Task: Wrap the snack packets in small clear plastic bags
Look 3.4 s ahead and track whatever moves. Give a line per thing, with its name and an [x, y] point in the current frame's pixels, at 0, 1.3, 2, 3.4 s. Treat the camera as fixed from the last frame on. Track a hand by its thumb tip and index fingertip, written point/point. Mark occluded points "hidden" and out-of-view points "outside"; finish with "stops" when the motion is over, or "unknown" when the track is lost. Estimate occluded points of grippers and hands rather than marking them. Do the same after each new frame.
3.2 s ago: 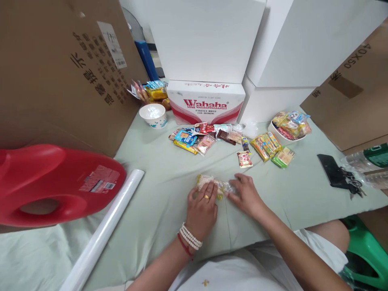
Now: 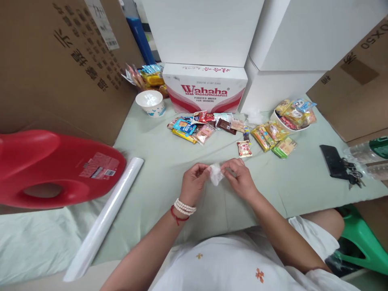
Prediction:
clear plastic wrap: [215, 173] [268, 166] stops
white paper bowl with blue print: [150, 103] [201, 178] [199, 176] [214, 174]
crumpled clear plastic wrap: [255, 117] [255, 117] [246, 105] [249, 117]
wad of clear plastic wrap: [150, 99] [150, 99] [150, 99] [260, 112]
left hand: [214, 167]/[210, 171] [189, 194]/[198, 191] [188, 192]/[197, 191] [197, 183]/[212, 183]
right hand: [223, 170]/[220, 171] [234, 125]/[230, 128] [251, 96]/[250, 97] [267, 100]/[278, 97]

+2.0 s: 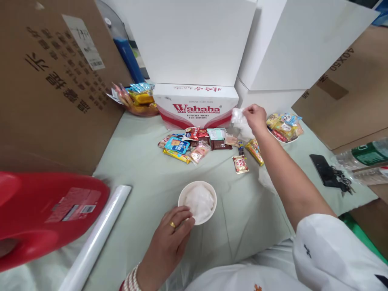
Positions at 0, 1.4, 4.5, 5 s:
white paper bowl with blue print: [198, 202] [213, 195] [297, 105] hidden
white bowl of snacks: [284, 128] [284, 128] [305, 126] [302, 112]
crumpled clear plastic wrap: [239, 120] [245, 129] stops
wad of clear plastic wrap: [199, 201] [254, 126] [260, 125] [260, 125]
left hand: [186, 223]/[197, 222] [197, 212]/[213, 211] unknown
right hand: [245, 112]/[243, 113] [260, 116]/[269, 113] [300, 138]/[301, 139] [304, 126]/[301, 126]

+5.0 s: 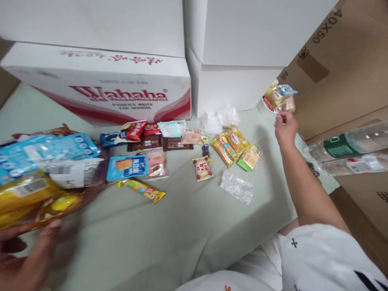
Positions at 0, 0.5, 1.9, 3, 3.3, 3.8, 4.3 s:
clear plastic wrap: [237, 187] [237, 183] [192, 239] [191, 244] [195, 232] [184, 213] [183, 225]
right hand: [280, 117]/[277, 117] [237, 195]/[236, 194] [212, 228]/[217, 223] [207, 243]/[209, 224] [212, 222]/[214, 212] [191, 240]/[196, 233] [204, 237]/[209, 230]

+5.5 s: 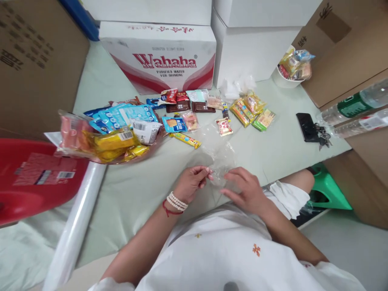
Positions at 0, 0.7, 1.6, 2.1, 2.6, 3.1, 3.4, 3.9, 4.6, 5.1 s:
clear plastic wrap: [219, 158] [222, 148] [224, 149] [224, 159] [237, 157] [230, 166] [200, 194] [211, 176] [211, 172] [207, 177]
left hand: [214, 168]/[213, 174] [214, 178]/[212, 171] [216, 178]/[212, 166] [203, 175]/[203, 171] [219, 153]/[215, 161] [214, 170]/[211, 173] [192, 179]/[188, 168] [174, 159]/[169, 161] [196, 187]/[189, 166] [193, 187]/[189, 167]
right hand: [225, 189]/[223, 178] [217, 179]/[215, 180] [217, 173]/[218, 177] [237, 162]/[238, 164] [251, 165]/[248, 165] [230, 159]/[229, 155] [202, 168]/[198, 170] [233, 145]/[231, 148] [239, 135]/[239, 139] [193, 126]/[198, 124]

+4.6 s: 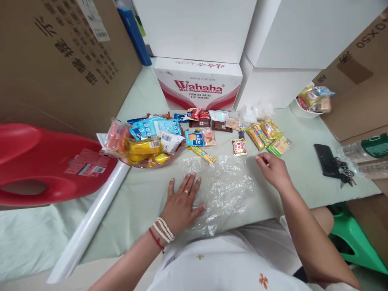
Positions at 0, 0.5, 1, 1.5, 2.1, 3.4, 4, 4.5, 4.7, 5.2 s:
clear plastic wrap: [223, 192] [219, 197] [219, 197] [219, 197] [219, 197] [219, 197] [218, 188] [215, 176] [212, 177] [204, 185]
pink snack packet: [209, 138] [211, 138] [229, 167] [218, 185] [218, 185] [211, 190] [215, 184] [215, 184] [215, 184] [212, 186]
cream and red snack packet: [239, 147] [239, 147] [239, 147] [238, 147] [233, 168] [210, 191] [218, 188] [218, 188] [218, 188] [212, 189]
left hand: [203, 204]/[201, 180] [201, 203]/[200, 181] [202, 202]/[200, 178] [196, 202]/[196, 178] [199, 207]/[195, 176] [197, 207]/[192, 175] [185, 205]/[189, 205] [187, 182]/[181, 175] [189, 186]/[198, 174] [191, 182]/[194, 170]
right hand: [253, 158]/[252, 162] [210, 142]/[214, 141] [232, 173]/[223, 161] [236, 157]/[238, 149] [238, 167]/[231, 160] [217, 196]/[213, 182] [245, 221]/[239, 223] [235, 170]/[234, 167] [220, 167]/[223, 156] [221, 192]/[210, 194]

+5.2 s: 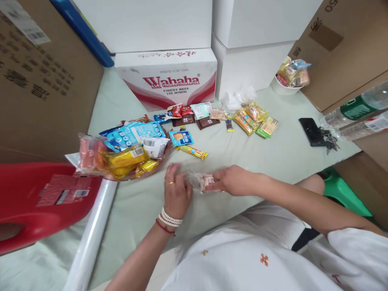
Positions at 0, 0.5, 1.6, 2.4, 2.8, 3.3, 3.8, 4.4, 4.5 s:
clear plastic wrap: [200, 182] [195, 185] [220, 180] [235, 156] [245, 139] [257, 121] [266, 106] stops
pink snack packet: [209, 181] [209, 182] [214, 179] [234, 157] [244, 140] [256, 122] [266, 106] stops
cream and red snack packet: [209, 184] [210, 184] [216, 181] [234, 157] [245, 140] [256, 122] [266, 106] stops
crumpled clear plastic wrap: [231, 101] [231, 101] [231, 101] [231, 101] [231, 101] [231, 101] [227, 97] [221, 169] [225, 170]
left hand: [187, 182]/[188, 170] [173, 178]/[177, 180] [211, 194]/[219, 183] [185, 192]/[190, 186] [180, 211]/[184, 201] [183, 206]/[187, 199] [178, 209]/[184, 205] [215, 173]/[211, 177] [213, 174]/[209, 177]
right hand: [219, 184]/[208, 189] [222, 188]/[205, 193] [233, 178]/[232, 178] [238, 157]/[237, 146] unknown

